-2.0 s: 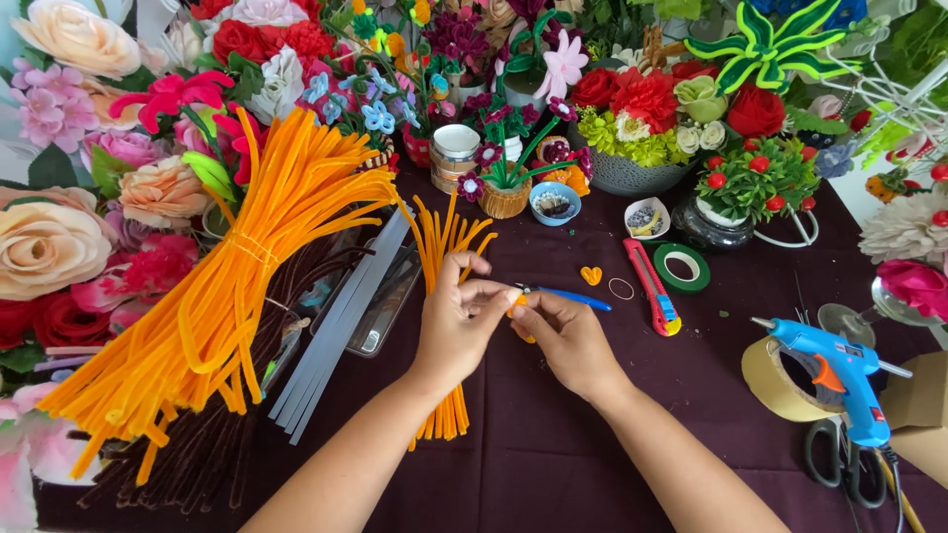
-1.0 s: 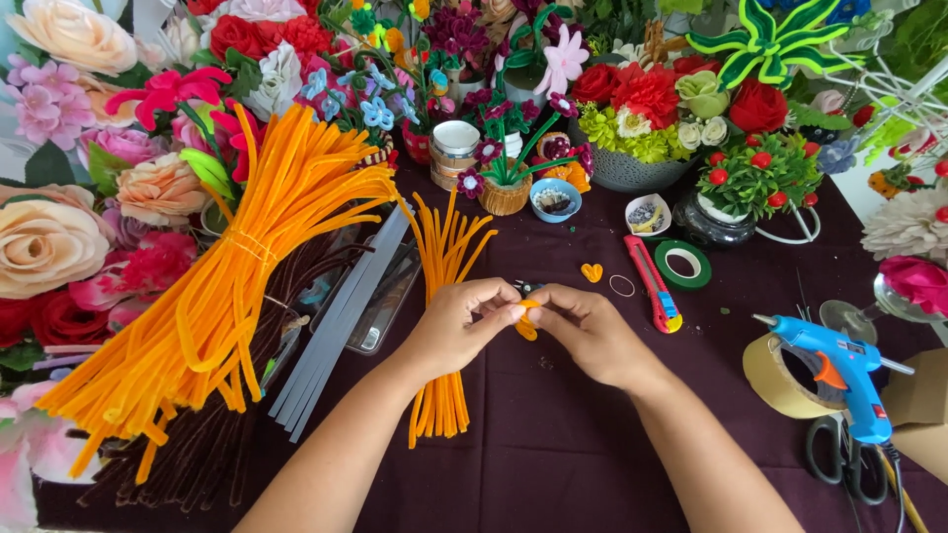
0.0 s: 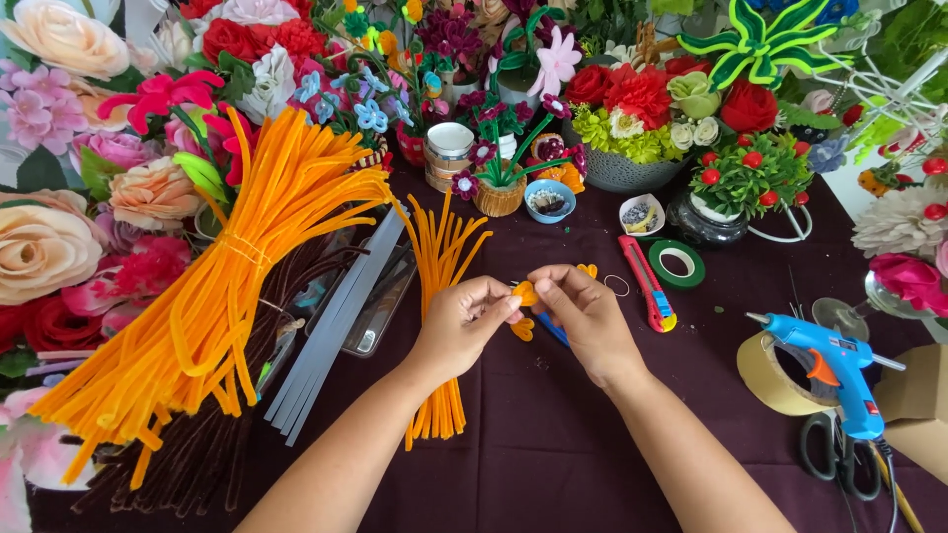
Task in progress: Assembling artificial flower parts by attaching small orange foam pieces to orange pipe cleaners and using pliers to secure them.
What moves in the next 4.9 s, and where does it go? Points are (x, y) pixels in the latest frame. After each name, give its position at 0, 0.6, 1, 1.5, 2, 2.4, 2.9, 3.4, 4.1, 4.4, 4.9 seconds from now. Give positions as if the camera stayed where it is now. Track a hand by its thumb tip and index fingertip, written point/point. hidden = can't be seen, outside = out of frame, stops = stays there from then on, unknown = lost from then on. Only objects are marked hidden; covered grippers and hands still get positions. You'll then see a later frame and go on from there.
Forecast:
small orange heart-shaped petal: (524, 293) (521, 298) (519, 301) (522, 291) (517, 295) (514, 295) (520, 300) (523, 306) (515, 335) (516, 335) (512, 297)
left hand: (516, 300)/(522, 305) (511, 303)/(520, 309) (510, 308)/(518, 314) (522, 302)/(528, 308) (521, 308)/(527, 289) (519, 309)/(525, 292) (512, 311)/(503, 260) (513, 316)/(505, 261) (503, 344)/(510, 279) (503, 344)/(511, 279) (503, 309)/(497, 256)
right hand: (541, 284)/(531, 284) (522, 306)/(515, 293) (521, 308)/(516, 296) (534, 294)/(528, 276) (527, 300)/(526, 285) (528, 299)/(530, 286) (530, 295)/(528, 284) (537, 293)/(526, 290) (519, 330)/(506, 324) (520, 333)/(508, 324) (530, 308)/(520, 280)

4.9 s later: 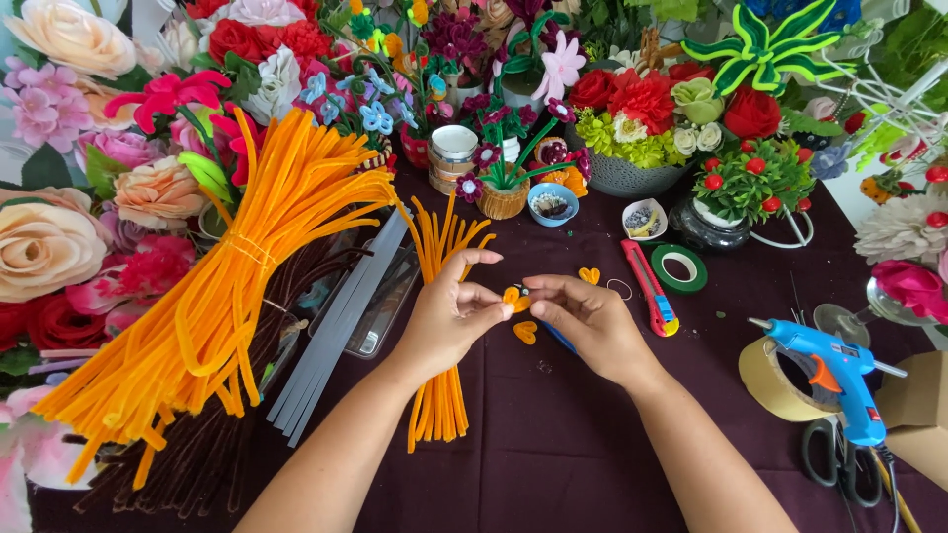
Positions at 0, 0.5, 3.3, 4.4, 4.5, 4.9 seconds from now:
small orange heart-shaped petal: (515, 299) (516, 299) (591, 275) stops
small orange heart-shaped petal: (524, 332) (524, 332) (529, 331) (519, 297) (535, 281) (574, 287)
left hand: (506, 312)/(501, 258) (511, 317)/(509, 258) (525, 338)/(518, 329) (506, 296)/(514, 289) (487, 286)/(494, 270) (435, 277)/(451, 261)
right hand: (533, 311)/(524, 282) (524, 307)/(520, 285) outside (517, 305)/(514, 286) (539, 290)/(538, 271) (499, 318)/(484, 313)

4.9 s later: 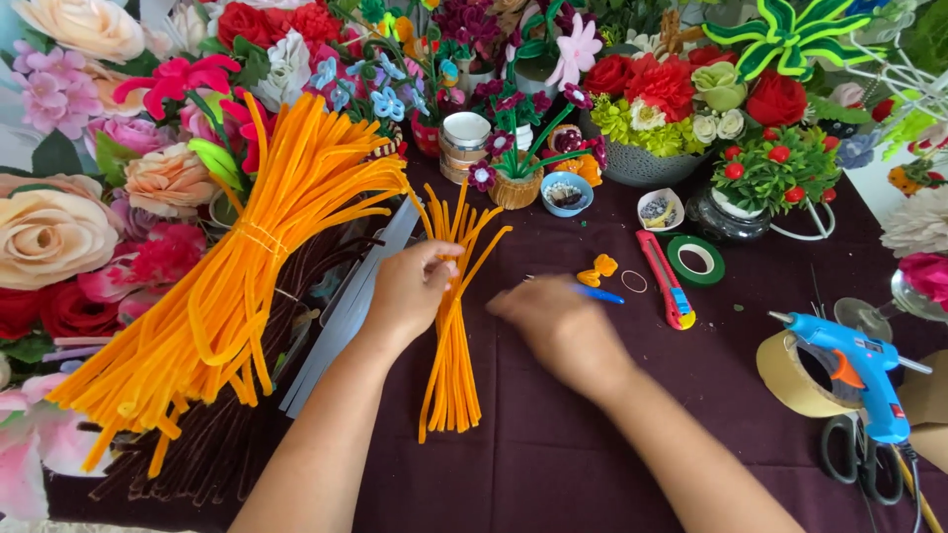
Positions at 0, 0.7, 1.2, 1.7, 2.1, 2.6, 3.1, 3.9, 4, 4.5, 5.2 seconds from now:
single orange pipe cleaner: (456, 284) (490, 326) (508, 317) (524, 338) (526, 341) (537, 330) (598, 254) (629, 213) (636, 202) (500, 281) (508, 309)
left hand: (447, 267)/(464, 251) (493, 266)/(504, 277) (521, 295)/(539, 293) (542, 327)/(560, 327) (540, 328)/(559, 328) (535, 336)/(546, 333) (463, 287)/(471, 284) (397, 219)/(415, 229) (400, 220)/(425, 226) (498, 269)/(518, 250) (517, 287)/(522, 252)
right hand: (512, 309)/(497, 304) (499, 361)/(481, 350) (590, 263)/(573, 253) (612, 253)/(595, 245) (611, 257)/(605, 255) (670, 244)/(675, 244) (749, 229)/(756, 232) (760, 233)/(770, 236) (771, 230)/(779, 235) (569, 415)/(554, 385) (514, 359)/(504, 348)

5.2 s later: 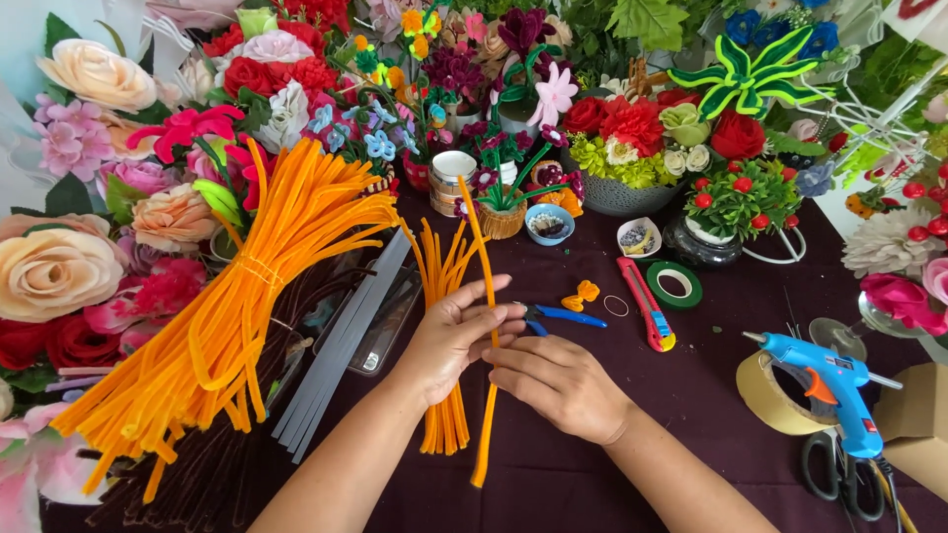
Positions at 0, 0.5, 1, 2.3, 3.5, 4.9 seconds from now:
single orange pipe cleaner: (493, 333) (481, 289) (481, 283) (474, 278) (512, 329) (490, 291)
left hand: (502, 312)/(507, 280) (481, 289)/(495, 269) (481, 285)/(496, 270) (484, 285)/(496, 277) (512, 318)/(516, 308) (503, 298)/(508, 279)
right hand: (499, 381)/(489, 371) (512, 340)/(509, 344) (505, 343)/(505, 345) (506, 344)/(506, 341) (520, 332)/(520, 314) (507, 337)/(505, 338)

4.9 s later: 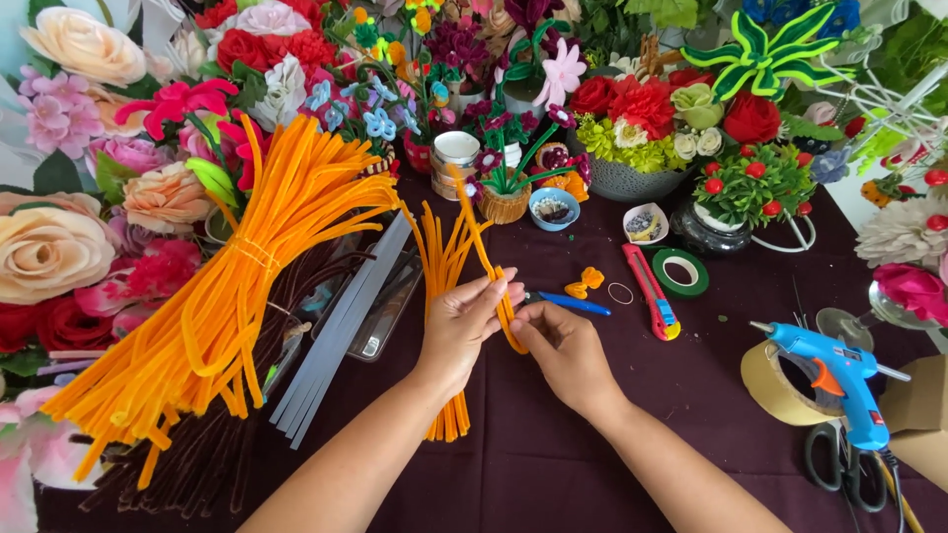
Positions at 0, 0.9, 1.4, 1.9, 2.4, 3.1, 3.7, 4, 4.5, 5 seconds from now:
single orange pipe cleaner: (493, 278) (467, 272) (472, 263) (470, 265) (504, 284) (523, 318) (518, 324) (515, 335) (501, 350) (475, 373)
left hand: (507, 285)/(512, 266) (474, 265)/(484, 256) (482, 269)/(492, 260) (480, 268)/(490, 261) (507, 296)/(517, 292) (529, 324)/(534, 314) (524, 314)/(530, 304) (519, 313)/(523, 302) (524, 332)/(535, 330) (512, 361)/(517, 370)
right hand: (510, 325)/(508, 326) (508, 323)/(503, 329) (511, 329)/(512, 330) (508, 333)/(511, 331) (546, 300)/(545, 292) (543, 303)/(543, 301) (523, 316)/(524, 297) (530, 319)/(532, 293) (524, 334)/(528, 295) (520, 355)/(504, 350)

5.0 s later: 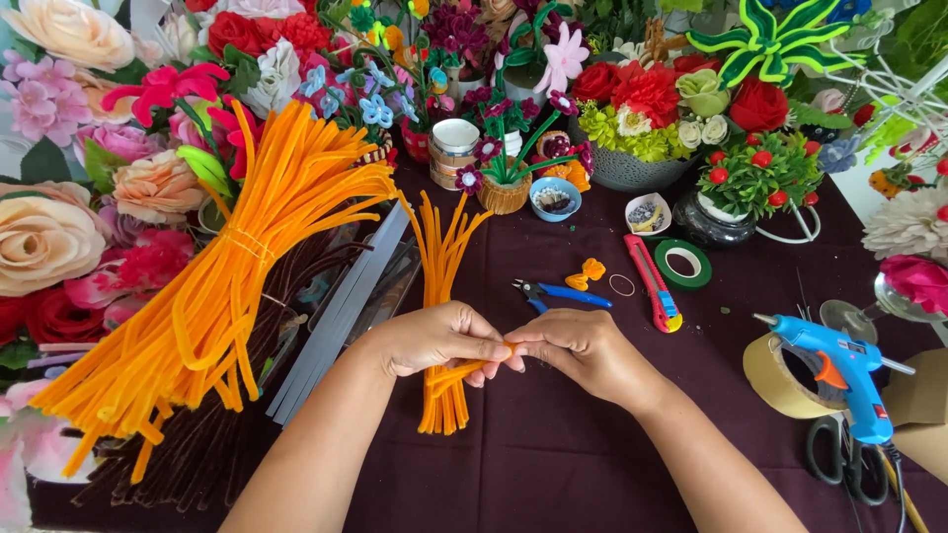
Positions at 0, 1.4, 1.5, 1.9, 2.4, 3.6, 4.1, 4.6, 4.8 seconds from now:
single orange pipe cleaner: (474, 366) (476, 285) (477, 286) (486, 287) (490, 285) (503, 276) (514, 288) (522, 293) (522, 294)
blue-handled cutting pliers: (552, 299) (552, 299) (552, 299) (546, 301) (582, 316) (587, 343) (583, 340) (573, 353) (569, 355)
left hand: (512, 354)/(517, 362) (477, 257)/(488, 248) (479, 262)/(490, 248) (492, 273)/(503, 251) (492, 285)/(498, 258) (495, 285)/(507, 266) (506, 298)/(520, 278) (511, 306)/(526, 300) (514, 312)/(534, 285)
right hand: (520, 348)/(504, 342) (526, 318)/(523, 296) (537, 330)/(550, 284) (547, 326)/(555, 285) (549, 328)/(527, 299) (538, 327)/(507, 316) (534, 319)/(506, 335) (517, 323)/(511, 363) (511, 327)/(509, 374)

